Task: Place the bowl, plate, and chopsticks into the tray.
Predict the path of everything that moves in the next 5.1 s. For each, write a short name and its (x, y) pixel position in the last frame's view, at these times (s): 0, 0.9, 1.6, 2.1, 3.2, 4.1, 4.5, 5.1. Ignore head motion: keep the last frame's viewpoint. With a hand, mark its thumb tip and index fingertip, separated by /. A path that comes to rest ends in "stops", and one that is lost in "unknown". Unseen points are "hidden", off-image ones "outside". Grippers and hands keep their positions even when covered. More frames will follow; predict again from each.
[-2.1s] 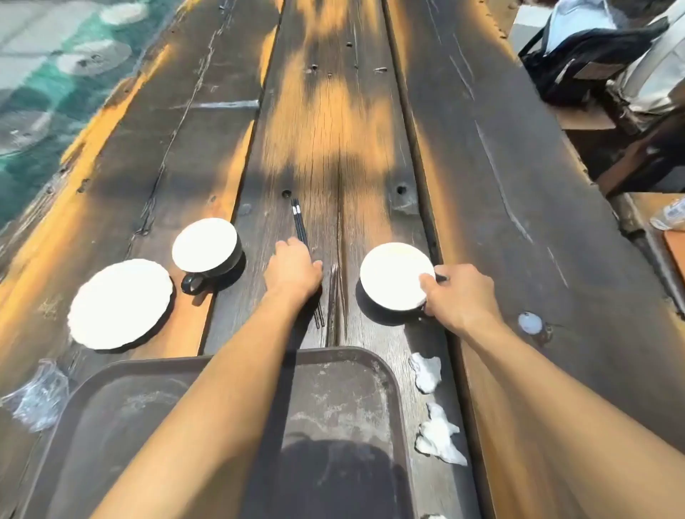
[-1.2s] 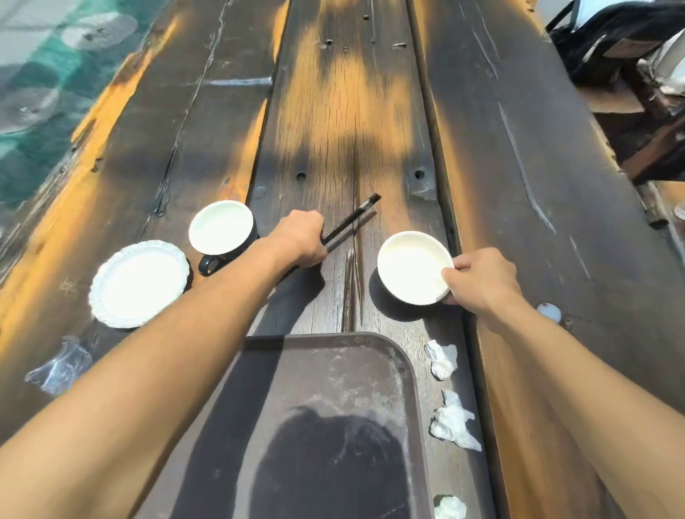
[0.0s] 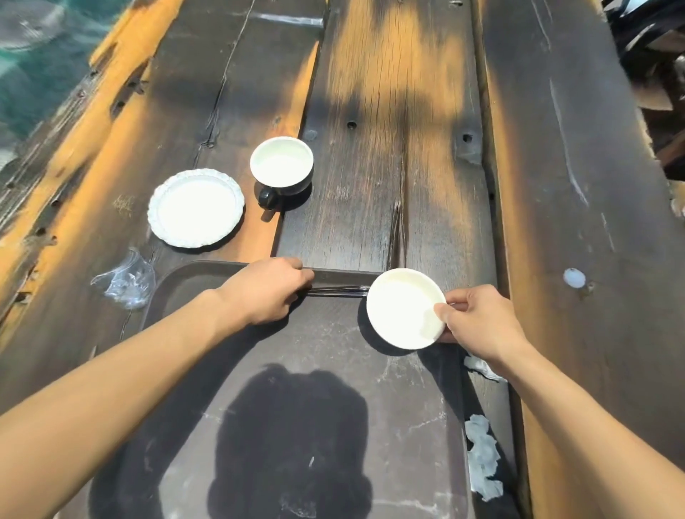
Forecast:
pair of black chopsticks: (310, 290) (309, 286) (302, 287) (294, 286) stops
white scalloped plate: (196, 208) (196, 208) (196, 208) (196, 208) (200, 209) (198, 346) (196, 361) (200, 348)
black cup with white inside: (281, 168) (281, 168) (281, 168) (281, 168) (282, 167) (223, 260) (179, 328) (192, 329)
left hand: (293, 289)/(304, 279) (285, 300)/(305, 280) (288, 291)/(285, 275) (187, 240)/(176, 222) (160, 217)/(158, 218) (144, 370)/(147, 367) (155, 387)/(158, 377) (160, 374)/(163, 373)
right hand: (442, 309)/(429, 307) (441, 322)/(440, 319) (434, 263)/(438, 272) (305, 213)/(318, 241) (279, 195)/(273, 202) (230, 317)/(227, 320) (168, 382)/(169, 390) (168, 388)/(169, 392)

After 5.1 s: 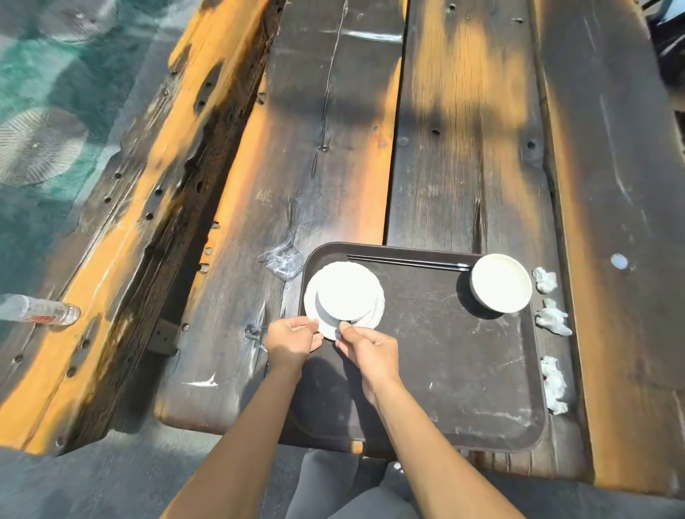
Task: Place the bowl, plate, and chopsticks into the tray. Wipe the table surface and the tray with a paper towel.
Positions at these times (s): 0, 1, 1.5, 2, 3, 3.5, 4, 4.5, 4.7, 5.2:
crumpled white paper towel: (545, 280) (545, 280) (545, 280) (545, 280) (545, 280) (547, 280) (541, 283) (470, 334) (444, 341) (472, 344)
crumpled white paper towel: (552, 318) (552, 318) (552, 318) (552, 318) (551, 316) (568, 288) (548, 291) (476, 344) (450, 349) (491, 344)
left hand: (316, 324)/(314, 325) (332, 339)/(312, 314) (333, 334)/(314, 304) (331, 356)/(309, 317) (477, 339)/(461, 307) (466, 342)/(453, 311) (466, 340)/(453, 310) (429, 350)/(421, 320) (418, 352)/(411, 322) (419, 353)/(411, 321)
right hand: (339, 330)/(337, 333) (341, 323)/(338, 334) (336, 324)/(333, 337) (443, 349)/(437, 347) (553, 331)/(552, 306) (566, 294)/(566, 273) (551, 300)/(546, 280) (476, 353)/(471, 332) (450, 358)/(444, 339) (483, 366)/(489, 335)

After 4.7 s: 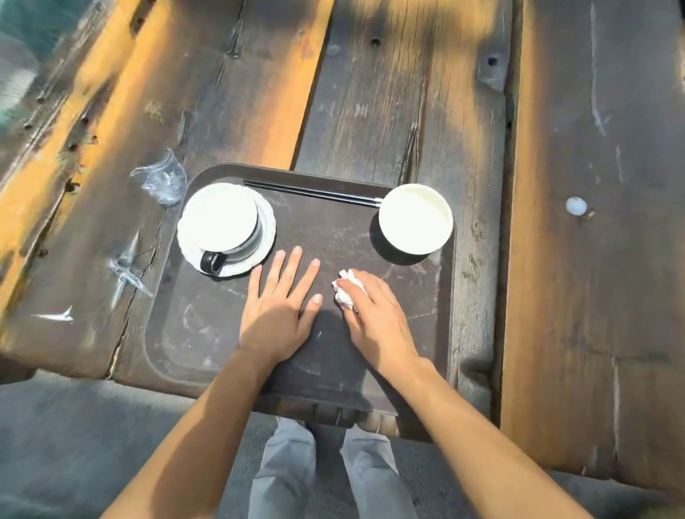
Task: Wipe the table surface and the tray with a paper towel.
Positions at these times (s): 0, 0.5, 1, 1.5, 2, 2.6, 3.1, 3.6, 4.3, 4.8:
crumpled white paper towel: (346, 286) (378, 290) stops
crumpled white paper towel: (348, 293) (397, 290) stops
clear plastic wrapper: (163, 179) (163, 179) (163, 179) (163, 179) (163, 179) (151, 177) (121, 188) (195, 296) (202, 302) (195, 306)
left hand: (311, 296)/(310, 262) (312, 296)/(309, 261) (312, 300)/(309, 267) (150, 312)/(155, 301) (104, 283)/(105, 252) (128, 252)/(124, 218) (127, 249)/(124, 219) (122, 247)/(119, 215) (125, 248)/(121, 216) (123, 246)/(122, 223)
right hand: (346, 304)/(342, 282) (383, 315)/(397, 281) (373, 322)/(383, 278) (270, 309)/(275, 279) (123, 292)/(117, 259) (146, 195)/(152, 194) (113, 204)/(115, 207) (183, 313)/(187, 315) (189, 328)/(197, 320) (197, 321)/(215, 299)

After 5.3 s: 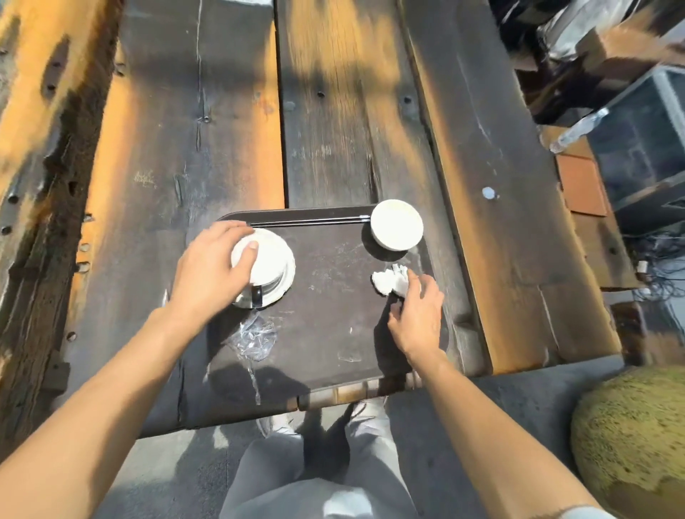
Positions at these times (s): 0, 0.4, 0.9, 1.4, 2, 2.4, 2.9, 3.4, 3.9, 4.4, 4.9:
crumpled white paper towel: (401, 280) (420, 284) (443, 269) (483, 244) (523, 176) (492, 190) (507, 189) (519, 182) (518, 180) (492, 177) (482, 187)
crumpled white paper towel: (420, 292) (424, 289) (444, 276) (407, 298) stops
left hand: (249, 246)/(250, 235) (377, 253)/(373, 245) (442, 203)/(434, 199) (449, 201)/(445, 180) (466, 188)/(459, 167) (464, 188)/(457, 168) (464, 188)/(457, 168) (461, 187)/(456, 168) (455, 187)/(455, 168) stops
right hand: (397, 309)/(411, 277) (439, 288)/(432, 278) (443, 267)/(456, 280) (494, 238)/(487, 231) (523, 182)/(525, 171) (500, 198)/(500, 182) (513, 197)/(510, 191) (520, 194)/(516, 188) (514, 195)/(511, 189) (493, 199)/(489, 188) (487, 207)/(484, 198)

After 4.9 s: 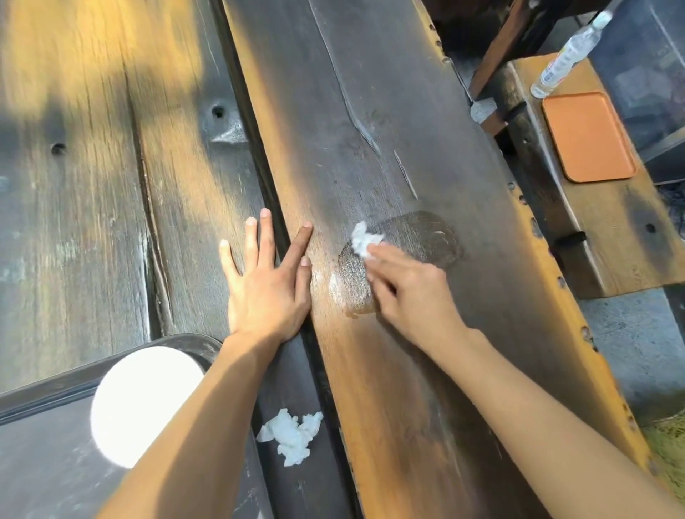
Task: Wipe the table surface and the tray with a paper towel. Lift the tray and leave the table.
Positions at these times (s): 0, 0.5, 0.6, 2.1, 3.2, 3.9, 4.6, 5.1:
dark brown tray: (80, 471) (80, 471) (80, 471) (80, 471) outside outside outside outside
crumpled white paper towel: (365, 240) (407, 278) (365, 304) (230, 480) stops
left hand: (302, 262)/(304, 223) (304, 263)/(305, 225) (292, 265)/(291, 229) outside/(98, 505) outside outside outside outside
right hand: (376, 278)/(369, 262) (409, 314)/(403, 303) (371, 348)/(365, 334) outside/(186, 501) (247, 446)/(257, 457) (243, 446)/(259, 466) (205, 503)/(219, 513) outside

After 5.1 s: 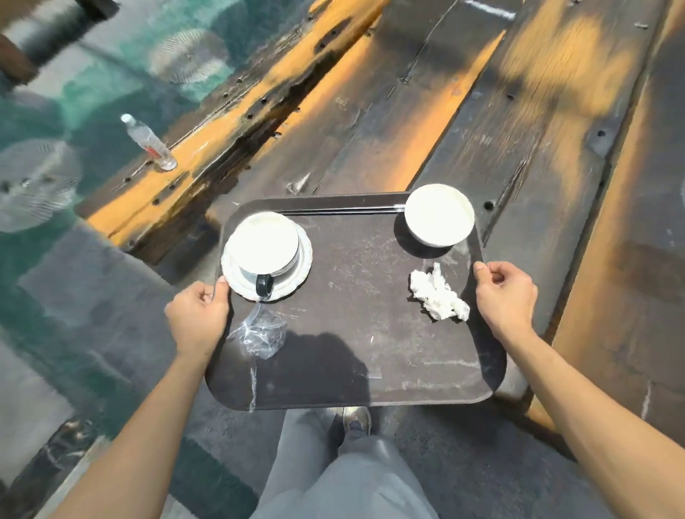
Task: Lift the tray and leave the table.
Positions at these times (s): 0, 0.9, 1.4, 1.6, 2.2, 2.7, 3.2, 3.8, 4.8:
dark brown tray: (351, 300) (81, 492) outside outside outside outside outside outside outside
left hand: (219, 278)/(216, 304) outside outside outside outside outside outside outside outside
right hand: (482, 262)/(477, 275) (191, 319)/(206, 330) (26, 355)/(56, 362) outside/(23, 338) outside outside outside outside outside

